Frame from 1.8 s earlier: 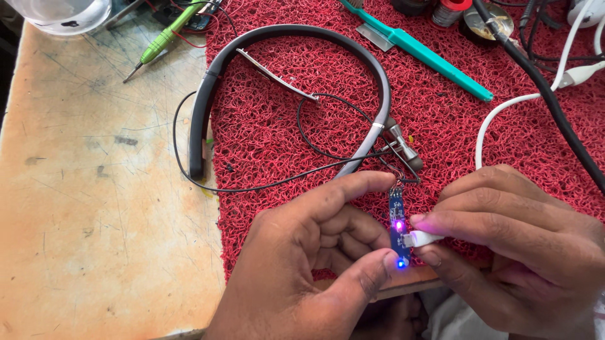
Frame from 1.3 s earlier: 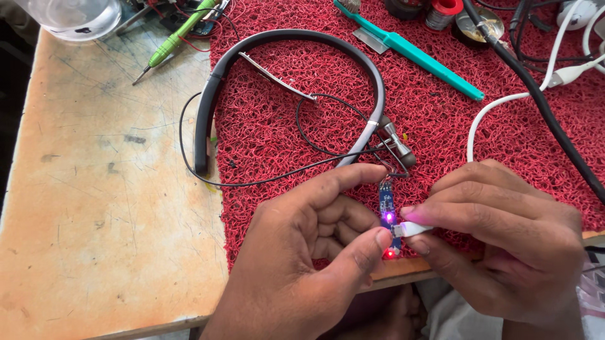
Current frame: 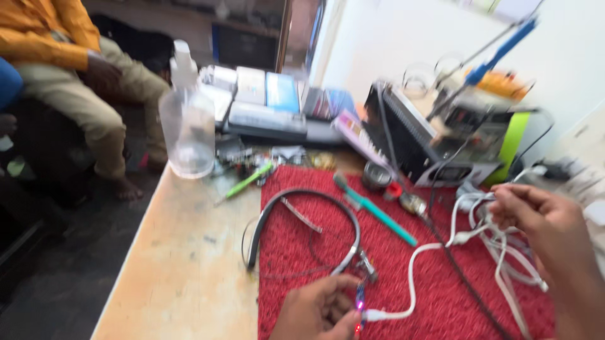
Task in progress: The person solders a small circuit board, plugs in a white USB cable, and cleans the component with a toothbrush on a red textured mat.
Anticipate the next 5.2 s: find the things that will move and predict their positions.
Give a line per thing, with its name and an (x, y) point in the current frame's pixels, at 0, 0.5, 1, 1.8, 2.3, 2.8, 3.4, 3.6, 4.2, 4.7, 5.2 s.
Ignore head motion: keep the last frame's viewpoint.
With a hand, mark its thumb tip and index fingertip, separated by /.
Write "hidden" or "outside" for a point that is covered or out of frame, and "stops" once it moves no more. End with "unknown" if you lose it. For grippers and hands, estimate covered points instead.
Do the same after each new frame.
small blue circuit board: (360, 306) (365, 269) (379, 262) (402, 257) (409, 265) (404, 271) (405, 267) (407, 267) (420, 270) (411, 270) (405, 277)
white USB cable: (416, 253) (420, 223) (434, 218) (440, 202) (439, 201) (434, 203) (432, 203) (432, 203) (434, 202) (426, 199) (425, 214)
black-handled soldering iron: hidden (559, 74) (543, 141) (501, 315) (493, 329) (493, 321) (488, 339) outside outside outside (502, 176)
left hand: (354, 316)/(356, 287) (356, 280)/(358, 250) (375, 287)/(379, 242) (394, 275)/(407, 228) (406, 273)/(416, 239) (403, 277)/(415, 243) (403, 279)/(411, 240) (407, 280)/(410, 243) (419, 282)/(417, 255) (411, 280)/(410, 255) (398, 280)/(404, 266)
right hand: (505, 195)/(497, 193) (538, 71)/(541, 73) (591, 210)/(579, 197) (550, 337)/(532, 303) outside/(532, 327) outside/(527, 313) (527, 336)/(512, 334) outside outside (525, 333)/outside (483, 181)/(473, 169)

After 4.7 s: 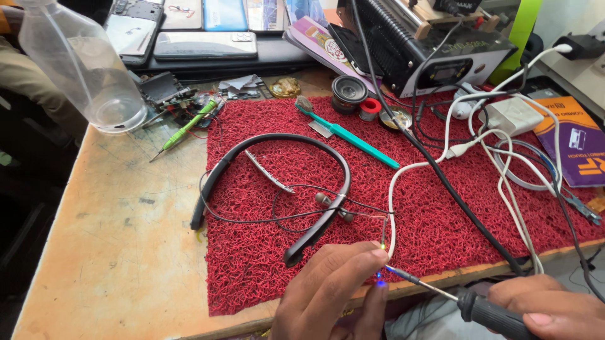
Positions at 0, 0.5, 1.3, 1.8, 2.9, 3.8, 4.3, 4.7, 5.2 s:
small blue circuit board: (381, 270) (379, 273) (379, 271) (378, 270) (389, 277) (397, 277) (395, 277) (397, 279) (399, 284)
white USB cable: (396, 175) (399, 192) (381, 202) (398, 201) (403, 175) stops
black-handled soldering iron: (490, 314) (496, 130) (319, 49) (346, 48) (528, 272) (514, 286) (510, 289) (512, 289) (512, 293)
left hand: (384, 280)/(377, 254) (372, 276)/(376, 260) (383, 276)/(380, 267) (377, 271)/(378, 259) (393, 280)/(385, 259) (399, 283)/(393, 261) (397, 280)/(392, 261) (398, 285)/(395, 265) (398, 286)/(394, 269)
right hand: (527, 299)/(515, 315) (470, 140)/(457, 125) (309, 54)/(307, 51) (335, 51)/(329, 47) (587, 280)/(526, 266) (570, 293)/(524, 278) (565, 295)/(521, 272) (564, 293)/(519, 268) (562, 303)/(518, 276)

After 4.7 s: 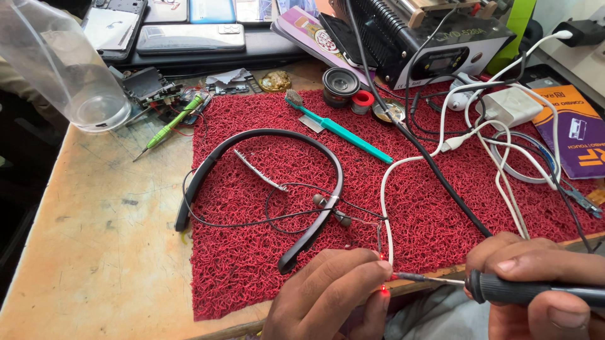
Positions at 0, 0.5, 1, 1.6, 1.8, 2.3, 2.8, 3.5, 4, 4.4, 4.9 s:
small blue circuit board: (384, 283) (385, 289) (383, 286) (385, 286) (385, 285) (385, 285) (386, 287) (390, 293) stops
black-handled soldering iron: (506, 290) (505, 294) (504, 293) (509, 276) (509, 276) (509, 277) (510, 280) (503, 308) (503, 299) (507, 286) (507, 290)
right hand: (561, 295)/(513, 267) (559, 306)/(512, 275) (555, 296)/(513, 267) (561, 279)/(512, 257) (563, 285)/(513, 264) (564, 283)/(516, 257) (568, 291)/(516, 269) (546, 316)/(513, 276) (552, 308)/(518, 275) (561, 292)/(516, 265) (560, 301)/(517, 269)

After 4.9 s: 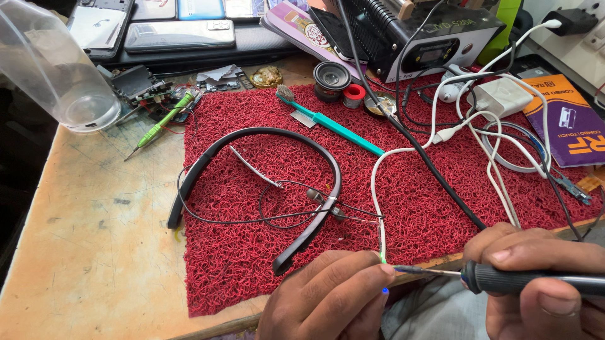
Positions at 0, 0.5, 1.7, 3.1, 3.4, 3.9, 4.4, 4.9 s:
small blue circuit board: (385, 289) (384, 286) (384, 279) (384, 278) (384, 279) (383, 278) (366, 251) (344, 223)
black-handled soldering iron: (503, 280) (501, 278) (505, 280) (525, 292) (554, 297) (539, 292) (513, 261) (483, 228)
left hand: (387, 285)/(380, 269) (387, 284)/(379, 268) (388, 283)/(381, 263) (387, 288)/(384, 266) (386, 288)/(382, 266) (386, 286)/(382, 266) (363, 275)/(358, 241) (336, 252)/(324, 215)
right hand: (554, 290)/(513, 260) (552, 285)/(508, 259) (543, 289)/(507, 264) (472, 277)/(473, 253) (516, 287)/(506, 252) (502, 286)/(488, 260) (475, 256)/(468, 229) (437, 210)/(457, 191)

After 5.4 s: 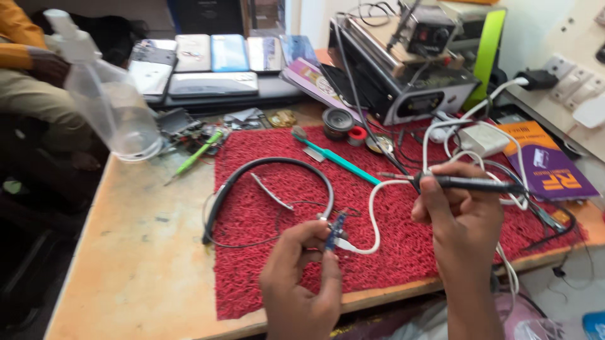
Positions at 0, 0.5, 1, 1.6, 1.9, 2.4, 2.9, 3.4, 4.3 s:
small blue circuit board: (336, 231) (327, 238) (327, 238) (327, 239) (329, 240) (331, 265) stops
white USB cable: (377, 188) (367, 197) (365, 202) (366, 200) (373, 196) (378, 205) (382, 203) (390, 200) (390, 202)
black-handled soldering iron: (454, 183) (475, 136) (411, 114) (419, 136) stops
left hand: (329, 255)/(321, 227) (322, 262)/(316, 230) (322, 263)/(316, 230) (323, 259)/(319, 226) (326, 258)/(321, 226) (328, 271)/(324, 233) (328, 277)/(328, 239) (329, 274)/(321, 242) (329, 271)/(322, 245)
right hand: (426, 182)/(435, 174) (459, 128)/(459, 126) (405, 111)/(405, 109) (403, 218)/(406, 210) (340, 265)/(340, 244) (344, 288)/(340, 267) (341, 290)/(339, 269) (346, 291)/(345, 255) (354, 283)/(353, 268)

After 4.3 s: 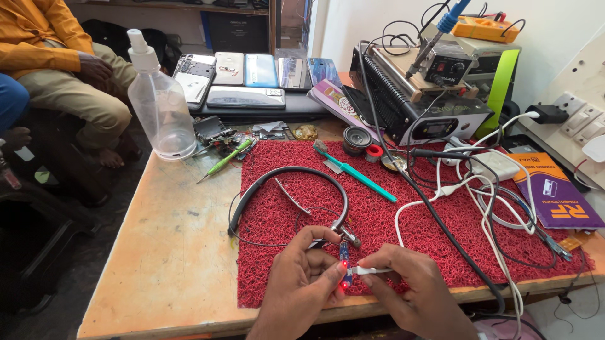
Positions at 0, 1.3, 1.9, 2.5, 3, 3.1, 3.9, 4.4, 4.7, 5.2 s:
left hand: (343, 266)/(338, 243) (344, 267)/(336, 256) (344, 265)/(328, 271) (345, 264)/(328, 272) (347, 265)/(331, 268) (348, 265)/(331, 270) (351, 272)/(340, 270) (345, 276)/(342, 258) (344, 275)/(341, 263) (347, 276)/(342, 265)
right hand: (365, 280)/(365, 266) (363, 282)/(364, 270) (360, 285)/(358, 270) (356, 284)/(358, 271) (358, 283)/(358, 269) (358, 283)/(358, 269) (359, 287)/(362, 270) (416, 235)/(419, 225) (409, 238)/(411, 228) (385, 267)/(385, 254)

